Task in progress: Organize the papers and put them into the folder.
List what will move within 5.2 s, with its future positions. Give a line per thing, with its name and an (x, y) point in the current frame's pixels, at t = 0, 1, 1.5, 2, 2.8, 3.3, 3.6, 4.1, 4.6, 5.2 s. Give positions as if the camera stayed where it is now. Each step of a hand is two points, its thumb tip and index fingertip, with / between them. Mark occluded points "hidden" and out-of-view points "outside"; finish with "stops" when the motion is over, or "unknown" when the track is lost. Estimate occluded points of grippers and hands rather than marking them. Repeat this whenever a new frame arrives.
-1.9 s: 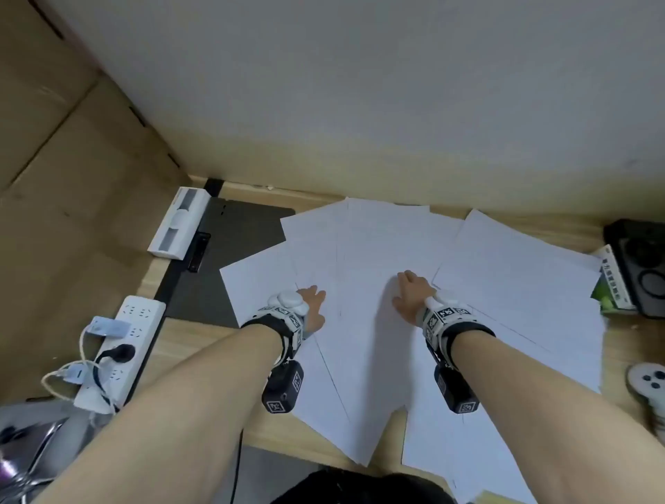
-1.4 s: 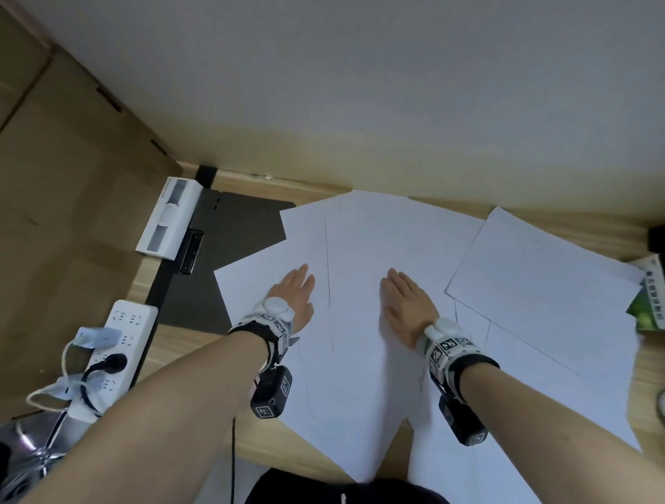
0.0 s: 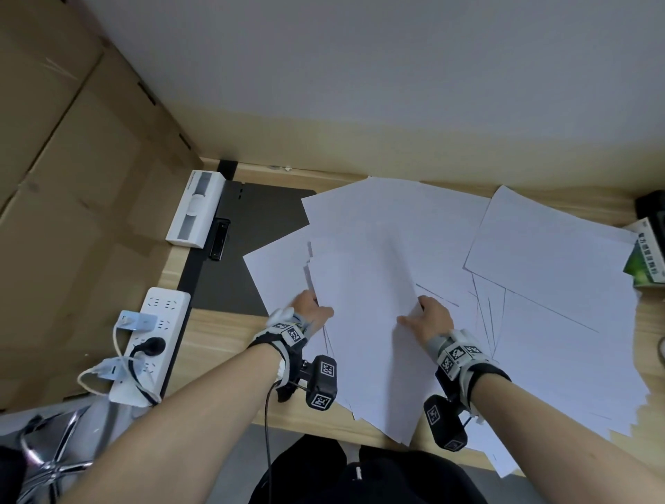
dark gray clip folder: (241, 244) (241, 244) (241, 244) (241, 244) (241, 244) (251, 241) (236, 237) (191, 215) stops
stack of white paper: (364, 310) (403, 216) (377, 248) (371, 271) (389, 291) (380, 300) (349, 276) (299, 260) (286, 258) (274, 253)
left hand: (327, 317)/(324, 314) (347, 229)/(350, 208) (339, 257)/(341, 243) (272, 274)/(263, 253) (312, 278)/(290, 243) (315, 268)/(289, 232) (224, 224)/(209, 201) (196, 234)/(203, 228) (226, 235)/(217, 242) (219, 233)/(211, 239)
right hand: (400, 320)/(414, 316) (423, 247)/(431, 226) (398, 259)/(407, 241) (391, 266)/(398, 267) (405, 290)/(414, 292) (397, 299)/(405, 299) (363, 277)/(373, 279) (310, 253)/(320, 258) (291, 250)/(299, 251) (277, 239)/(289, 247)

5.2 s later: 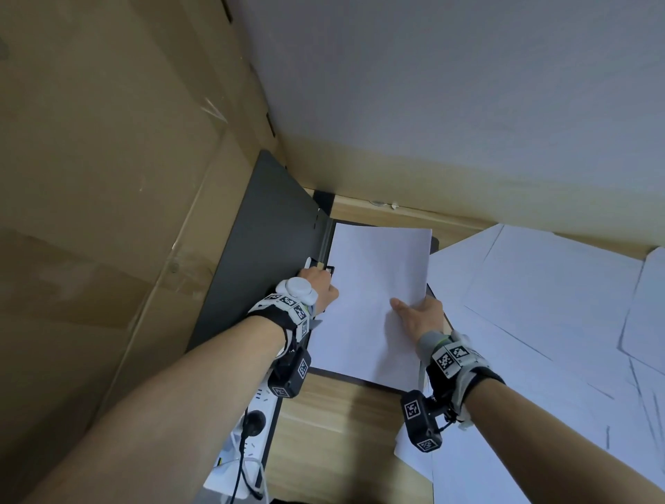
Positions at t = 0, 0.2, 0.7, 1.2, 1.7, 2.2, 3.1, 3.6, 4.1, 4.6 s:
dark gray clip folder: (299, 266) (304, 264) (307, 284) stops
stack of white paper: (372, 302) (373, 304) (357, 285) stops
stack of white paper: hidden hidden (492, 458) (505, 477) (547, 460) (578, 383) (540, 300) (556, 323) (516, 382) (575, 326)
left hand: (325, 286)/(318, 293) (332, 290)/(321, 293) (419, 359)/(412, 358) (444, 421)/(437, 381) (466, 364)/(457, 373) (474, 309)/(474, 306) (467, 277)/(456, 269) (454, 309)/(448, 307) (474, 388)/(448, 375) (494, 364)/(469, 336)
right hand: (392, 296)/(405, 307) (400, 303)/(407, 305) (544, 409)/(551, 415) (533, 456)/(567, 472) (615, 455)/(622, 456) (639, 358)/(631, 351) (582, 291)/(576, 274) (633, 309)/(644, 328) (544, 392)/(549, 390) (592, 374)/(603, 351)

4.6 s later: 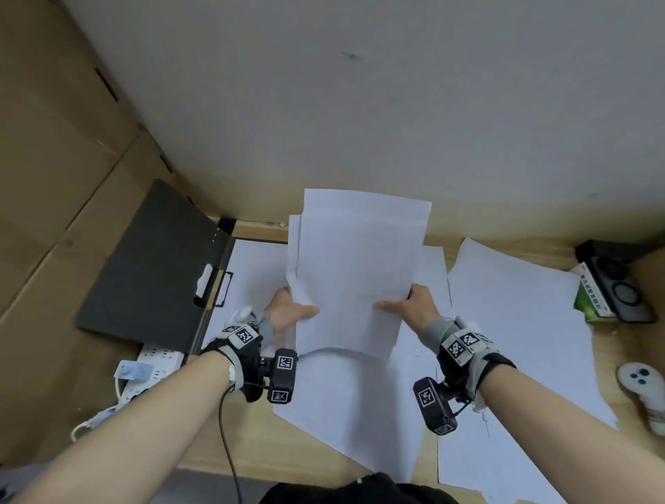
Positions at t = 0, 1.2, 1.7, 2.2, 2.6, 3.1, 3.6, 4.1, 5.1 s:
stack of white paper: (355, 272) (365, 293) (309, 297) (265, 297) (254, 296) (265, 290) stops
stack of white paper: hidden hidden hidden hidden hidden (396, 282) (396, 282) (391, 285) (374, 326)
left hand: (320, 312)/(311, 299) (335, 301)/(331, 293) (259, 302)/(256, 305) (227, 287)/(220, 296) (220, 293)/(213, 302) (256, 273)/(252, 262) (363, 306)/(382, 279) (349, 287)/(363, 287) (336, 327)/(326, 324)
right hand: (378, 307)/(382, 290) (383, 304)/(387, 301) (327, 301)/(334, 302) (285, 300)/(298, 307) (273, 298)/(282, 298) (366, 303)/(363, 299) (429, 333)/(442, 331) (411, 330)/(417, 327) (414, 334)/(420, 342)

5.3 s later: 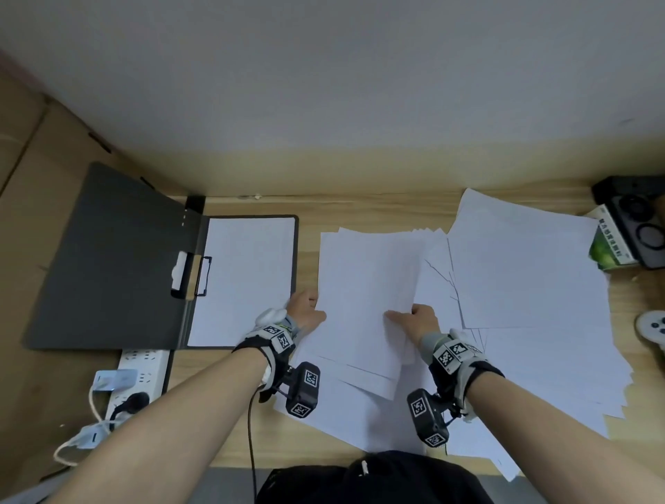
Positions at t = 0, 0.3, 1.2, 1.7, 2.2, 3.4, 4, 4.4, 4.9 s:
dark gray clip folder: (183, 273) (183, 273) (183, 273) (183, 273) (183, 273) (172, 266) (173, 263) (182, 268) (183, 274)
stack of white paper: (366, 307) (370, 286) (367, 288) (367, 289) (370, 280) (261, 278) (235, 275) (244, 273) (244, 273)
left hand: (320, 317)/(317, 307) (318, 304)/(315, 288) (332, 290)/(326, 268) (333, 284)/(330, 267) (333, 285)/(331, 270) (200, 280)/(185, 289) (206, 270)/(194, 274) (208, 269)/(199, 277) (287, 296)/(281, 301)
right hand: (389, 313)/(394, 318) (401, 302)/(404, 303) (392, 293)/(400, 277) (393, 290)/(402, 271) (395, 284)/(402, 271) (290, 283)/(298, 279) (264, 277)/(273, 276) (292, 283)/(290, 278) (371, 363)/(385, 330)

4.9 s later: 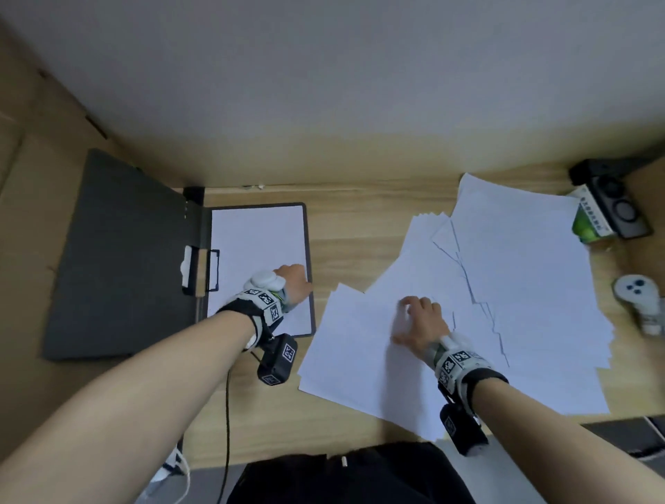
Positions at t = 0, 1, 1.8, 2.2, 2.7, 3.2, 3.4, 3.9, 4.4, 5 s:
stack of white paper: (374, 353) (463, 272) (407, 295) (399, 295) (375, 259) (403, 208) (406, 233) (407, 245) (365, 250) (286, 265)
left hand: (306, 283)/(300, 289) (378, 285)/(371, 274) (352, 323)/(351, 318) (367, 308)/(359, 312) (344, 285)/(336, 277) (373, 238)/(352, 219) (376, 247)/(363, 228) (372, 256)/(360, 240) (327, 263)/(326, 254) (214, 277)/(208, 285)
right hand: (394, 341)/(402, 309) (492, 291)/(495, 287) (435, 296)/(444, 296) (439, 294)/(440, 296) (420, 263)/(418, 269) (429, 230)/(433, 208) (425, 244)/(429, 226) (425, 248)/(430, 231) (383, 248)/(386, 243) (305, 256)/(313, 255)

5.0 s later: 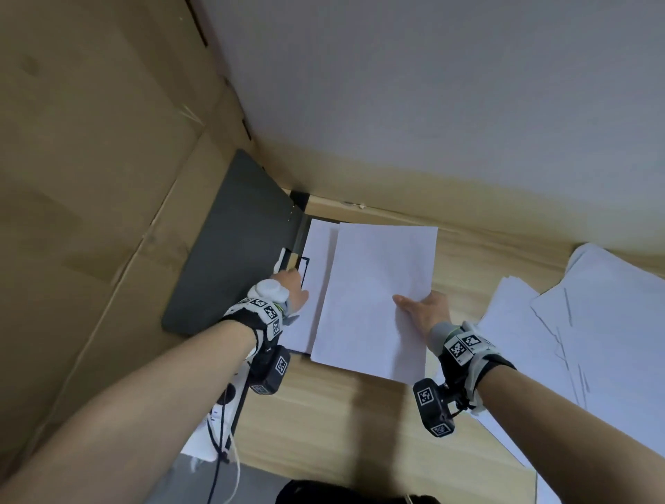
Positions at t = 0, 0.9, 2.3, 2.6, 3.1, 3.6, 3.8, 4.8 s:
stack of white paper: (376, 299) (343, 290) (348, 288) stops
stack of white paper: hidden hidden (655, 352) (645, 343) (632, 345) (648, 365) (660, 387) (634, 390)
left hand: (303, 288)/(295, 294) (299, 277)/(295, 283) (576, 336)/(571, 319) (589, 321)/(584, 287) (578, 324)/(569, 293) (582, 382)/(589, 375) (610, 409)/(587, 409) (575, 378)/(574, 374)
right hand: (396, 295)/(404, 296) (359, 288)/(373, 294) outside outside outside outside outside outside

